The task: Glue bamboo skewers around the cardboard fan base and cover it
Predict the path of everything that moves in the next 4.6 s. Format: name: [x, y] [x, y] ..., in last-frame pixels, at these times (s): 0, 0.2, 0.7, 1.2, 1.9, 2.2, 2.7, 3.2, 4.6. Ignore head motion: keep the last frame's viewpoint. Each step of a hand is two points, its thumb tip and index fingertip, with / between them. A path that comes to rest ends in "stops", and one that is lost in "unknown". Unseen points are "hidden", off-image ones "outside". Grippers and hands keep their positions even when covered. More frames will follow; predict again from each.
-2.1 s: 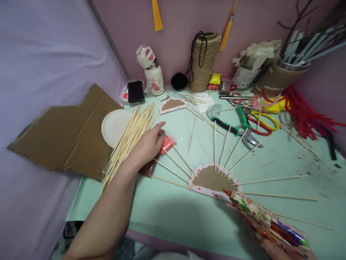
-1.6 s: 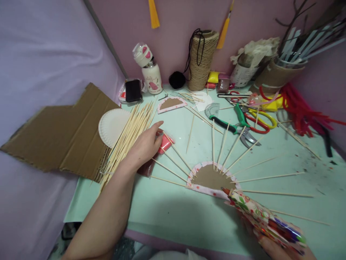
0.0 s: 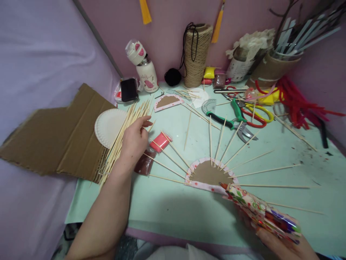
floral-patterned hot glue gun: [257, 210] [258, 210] [254, 207] [257, 205] [257, 206] [259, 207] [253, 197] [238, 193] [218, 174]
bamboo skewer: [187, 131] [187, 131] [187, 131] [189, 135] [168, 124] [130, 120] [127, 123] [124, 121] [126, 120]
left hand: [143, 131]/[150, 118] [145, 132]/[153, 118] [178, 125]/[181, 128] [193, 124]/[194, 125] [163, 114]/[152, 100] [123, 117]/[104, 103] [126, 122]/[97, 102] [133, 126]/[102, 103] [131, 124]/[108, 107]
right hand: [252, 226]/[240, 199] [252, 226]/[242, 198] [250, 225]/[238, 198] [253, 220]/[241, 196] [253, 220]/[241, 197] [256, 225]/[246, 201] [245, 209]/[233, 187] [235, 204]/[221, 185] [214, 182]/[233, 204]

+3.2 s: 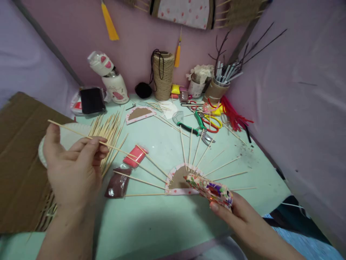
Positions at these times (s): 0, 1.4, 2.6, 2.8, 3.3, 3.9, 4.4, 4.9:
floral-patterned hot glue gun: [210, 191] [193, 178] [189, 176] [188, 176] [186, 174] [199, 172] [212, 184] [215, 186]
bamboo skewer: [92, 139] [93, 138] [88, 138] [87, 138] [87, 137] [112, 140] [158, 151] [163, 158]
left hand: [104, 145]/[59, 119] [101, 142]/[69, 125] [100, 140]/[67, 125] [100, 140]/[67, 125] [101, 140]/[65, 126] [122, 147]/[84, 120] [160, 153]/[163, 153] [159, 152]/[163, 154]
right hand: [209, 201]/[197, 187] [191, 186]/[208, 202] [186, 185]/[205, 200] [185, 184]/[204, 199] [184, 181]/[204, 197] [195, 182]/[213, 205] [211, 195]/[223, 216] [213, 195]/[224, 213]

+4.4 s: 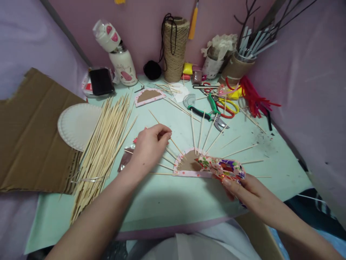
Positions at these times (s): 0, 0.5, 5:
floral-patterned hot glue gun: [222, 168] [225, 170] [227, 184]
bamboo skewer: [167, 134] [171, 140] [168, 139]
left hand: [169, 135]/[171, 136] [167, 134]/[171, 137] [179, 148]/[169, 142]
right hand: [220, 177]/[231, 197] [223, 177]/[232, 195] [234, 193]/[216, 189]

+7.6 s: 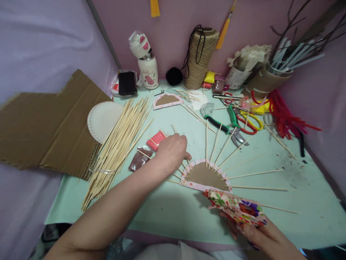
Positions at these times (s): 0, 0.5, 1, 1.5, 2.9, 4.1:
left hand: [190, 156]/[181, 149] [190, 156]/[181, 149] [190, 156]/[181, 149] [190, 156]/[181, 149] [189, 155]/[181, 148] [185, 144]/[177, 136]

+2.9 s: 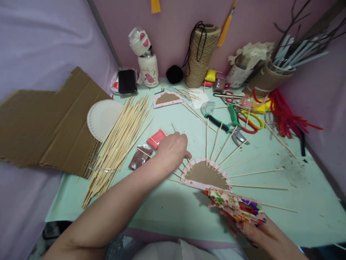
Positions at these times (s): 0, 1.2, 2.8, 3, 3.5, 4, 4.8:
floral-patterned hot glue gun: [235, 206] [235, 206] [231, 208] [230, 208] [245, 193] [220, 175] [213, 168]
bamboo skewer: [196, 115] [196, 115] [197, 115] [189, 114] [184, 103] [172, 100] [151, 96]
left hand: [190, 154]/[181, 147] [186, 143]/[178, 135] [188, 106]/[187, 109] [179, 99]/[180, 102] [180, 89]/[188, 90] unknown
right hand: [240, 220]/[221, 202] [241, 220]/[221, 203] [239, 225]/[216, 196] [238, 224]/[216, 198] [246, 207]/[249, 230] [217, 184]/[232, 206] [211, 173]/[226, 195]

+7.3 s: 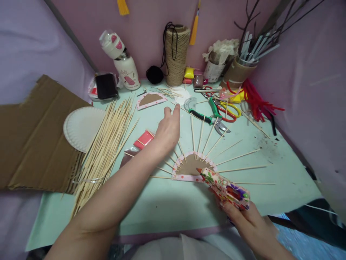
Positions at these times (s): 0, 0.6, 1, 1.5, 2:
left hand: [175, 126]/[177, 106] [178, 145]/[178, 144] [180, 146]/[177, 145] [180, 149]/[178, 149] [179, 143]/[178, 145]

